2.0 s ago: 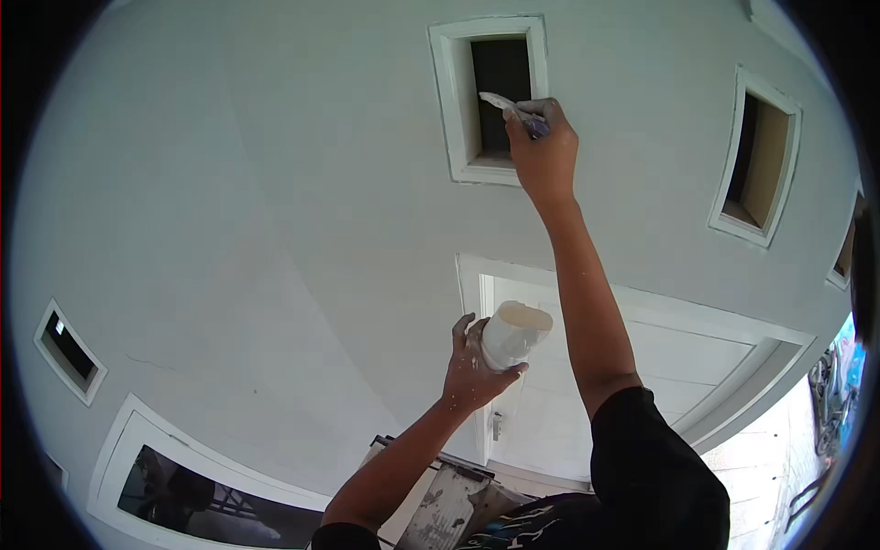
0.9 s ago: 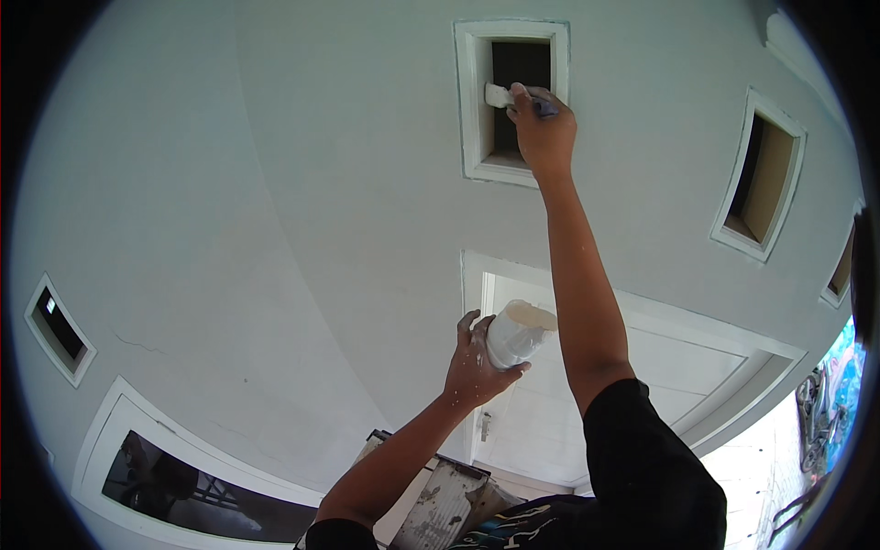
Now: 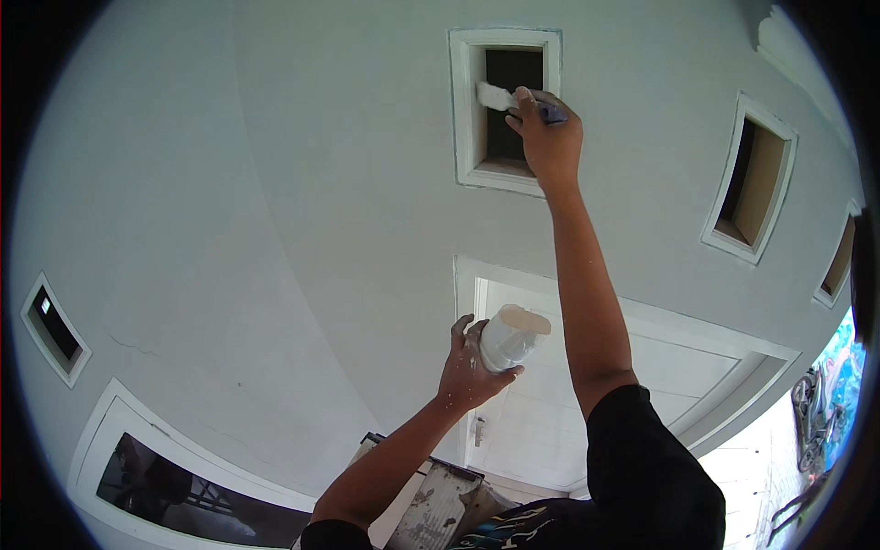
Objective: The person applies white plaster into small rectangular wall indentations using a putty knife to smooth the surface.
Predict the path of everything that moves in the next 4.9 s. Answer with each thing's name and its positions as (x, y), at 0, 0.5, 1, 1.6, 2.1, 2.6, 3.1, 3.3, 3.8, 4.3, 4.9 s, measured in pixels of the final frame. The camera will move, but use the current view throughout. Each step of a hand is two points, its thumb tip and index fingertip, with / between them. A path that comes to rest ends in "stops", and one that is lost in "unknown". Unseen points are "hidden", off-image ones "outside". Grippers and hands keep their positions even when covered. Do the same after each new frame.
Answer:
paint brush with purple handle: (518, 103) (504, 106) (513, 129) (521, 77) (523, 80) (531, 111) (517, 139) (512, 117) (524, 103) (508, 114) (636, 324)
right hand: (518, 91)/(516, 94) (497, 101)/(501, 102) (504, 119)/(505, 120) (515, 70)/(513, 73) (514, 71)/(517, 74) (528, 99)/(526, 101) (521, 124)/(514, 130) (504, 113)/(507, 109) (514, 100)/(519, 97) (502, 111)/(507, 107) (654, 327)/(645, 320)

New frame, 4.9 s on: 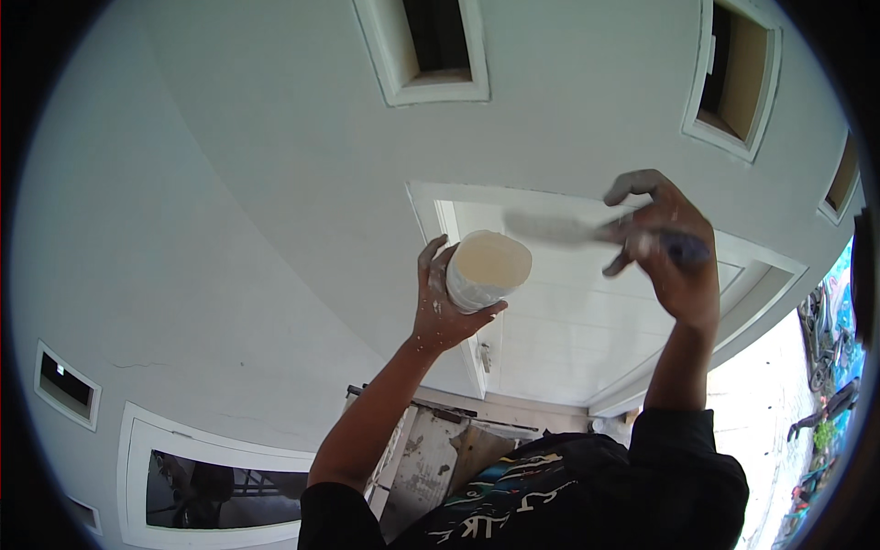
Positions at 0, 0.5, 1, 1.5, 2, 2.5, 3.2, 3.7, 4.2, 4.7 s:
white plastic paint cup: (487, 271) (509, 309) (508, 306) (504, 293) (504, 287) (464, 261) (424, 254) stops
paint brush with purple handle: (602, 234) (565, 300) (560, 284) (569, 259) (559, 272) (553, 183) (430, 49) (430, 55) (428, 27) (427, 52)
left hand: (503, 304)/(459, 245) (512, 328)/(485, 263) (510, 329)/(483, 263) (506, 326)/(478, 259) (504, 320)/(470, 256) (492, 295)/(433, 244) (466, 276)/(399, 250) (450, 278)/(394, 260) stops
right hand: (626, 237)/(613, 229) (571, 326)/(558, 297) (562, 294)/(564, 278) (585, 232)/(579, 242) (596, 245)/(584, 249) (596, 182)/(577, 181) (429, 45)/(427, 44) (423, 51)/(418, 50) (427, 28)/(428, 25) (422, 49)/(419, 46)

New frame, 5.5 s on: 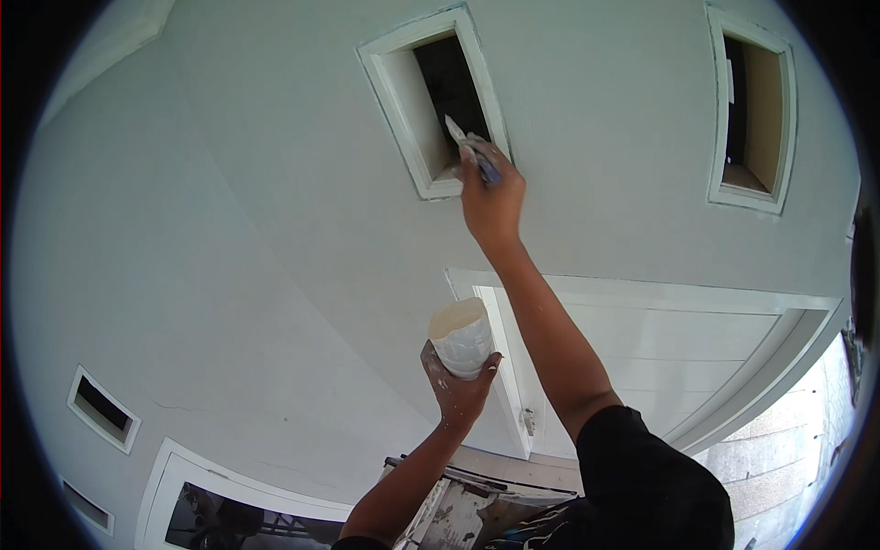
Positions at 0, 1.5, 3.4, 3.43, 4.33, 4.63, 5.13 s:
white plastic paint cup: (462, 338) (465, 336) (469, 334) (471, 333) (483, 329) stops
paint brush with purple handle: (469, 147) (461, 148) (468, 150) (470, 141) (469, 155) (490, 144) (480, 155)
left hand: (496, 358)/(438, 336) (503, 356)/(445, 333) (504, 356)/(444, 332) stops
right hand: (461, 153)/(459, 150) (458, 149)/(458, 145) (458, 144)/(460, 146) (461, 140)/(462, 139) (461, 144)/(465, 146) (490, 129)/(480, 137) (490, 133)/(483, 141)

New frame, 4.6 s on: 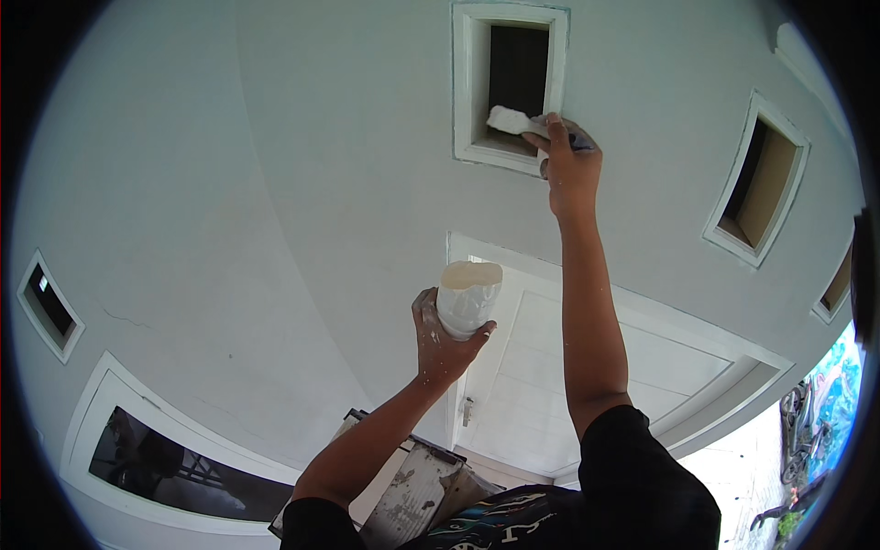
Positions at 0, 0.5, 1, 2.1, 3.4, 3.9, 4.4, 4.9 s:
white plastic paint cup: (467, 298) (473, 299) (475, 300) (475, 300) (462, 308) (438, 308) (416, 295) (453, 299)
paint brush with purple handle: (539, 129) (528, 136) (510, 125) (513, 124) (619, 299) (603, 333) (533, 130) (512, 118)
left hand: (490, 327)/(438, 289) (494, 327)/(444, 289) (497, 328)/(446, 290) (494, 329)/(445, 290) (486, 339)/(439, 295) (463, 338)/(420, 295) (444, 320)/(393, 289) (470, 327)/(426, 289)
right hand: (545, 117)/(531, 120) (546, 120)/(532, 125) (505, 116)/(502, 117) (519, 113)/(508, 115) (645, 306)/(631, 297) (622, 343)/(614, 332) (531, 136)/(533, 124) (509, 117)/(504, 112)

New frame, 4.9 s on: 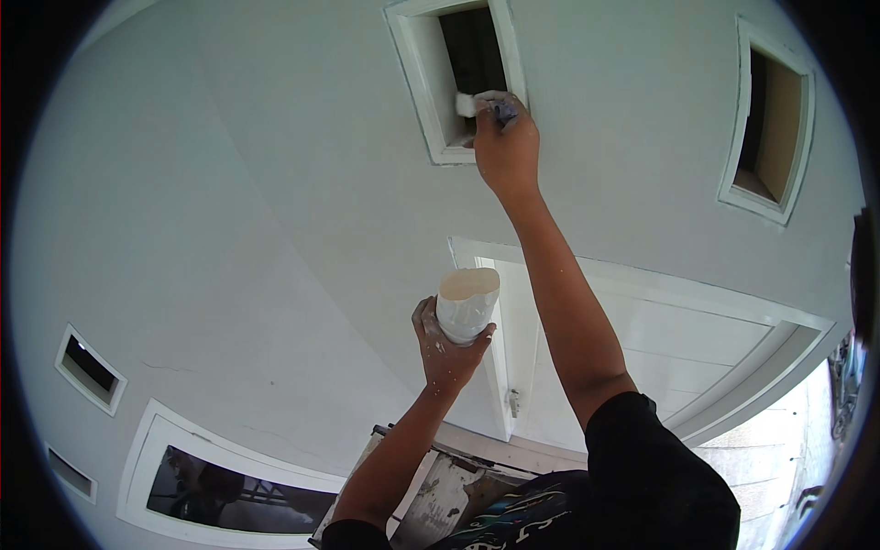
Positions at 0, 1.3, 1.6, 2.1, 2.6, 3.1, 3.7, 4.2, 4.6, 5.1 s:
white plastic paint cup: (466, 304) (496, 301) (505, 310) (516, 345) (516, 345) (512, 328) (515, 321) (515, 313) stops
paint brush with purple handle: (485, 107) (481, 89) (554, 193) (525, 334) (534, 325) (553, 294) (569, 285) (569, 273) (500, 99) (471, 101)
left hand: (488, 329)/(436, 298) (511, 329)/(457, 293) (519, 338)/(460, 290) (525, 358)/(476, 307) (524, 360)/(477, 308) (519, 354)/(468, 305) (518, 351)/(471, 299) (521, 346)/(471, 294) stops
right hand: (482, 108)/(476, 103) (474, 86)/(479, 88) (566, 158)/(557, 150) (542, 344)/(528, 325) (547, 346)/(531, 324) (574, 279)/(567, 270) (598, 260)/(591, 260) (606, 249)/(595, 248) (507, 88)/(509, 80) (462, 97)/(465, 93)

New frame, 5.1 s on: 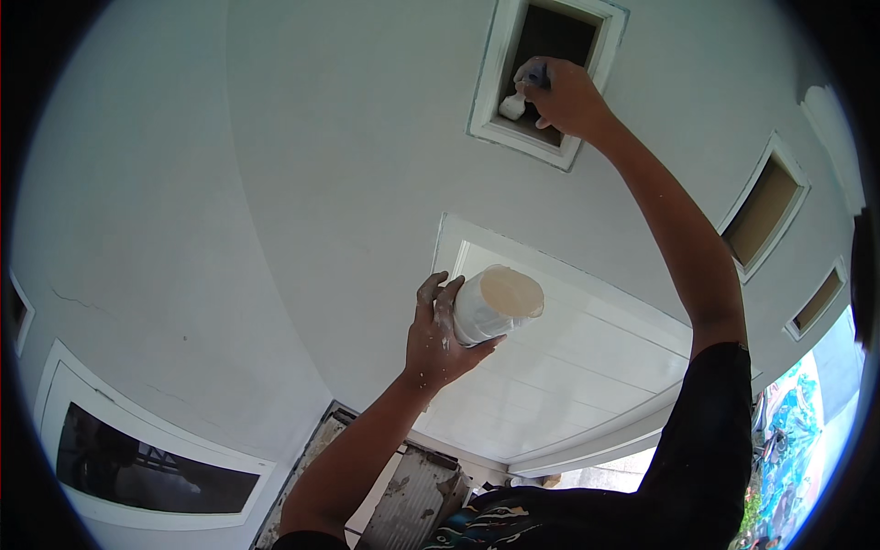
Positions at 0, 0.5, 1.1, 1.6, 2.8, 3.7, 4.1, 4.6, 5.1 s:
right hand: (521, 85)/(519, 83) (536, 78)/(534, 77) (529, 72)/(531, 70) (523, 82)/(525, 81) (539, 77)/(539, 80) (526, 83)/(533, 85) (515, 89)/(522, 89) (523, 83)/(529, 82) (529, 75)/(534, 79)

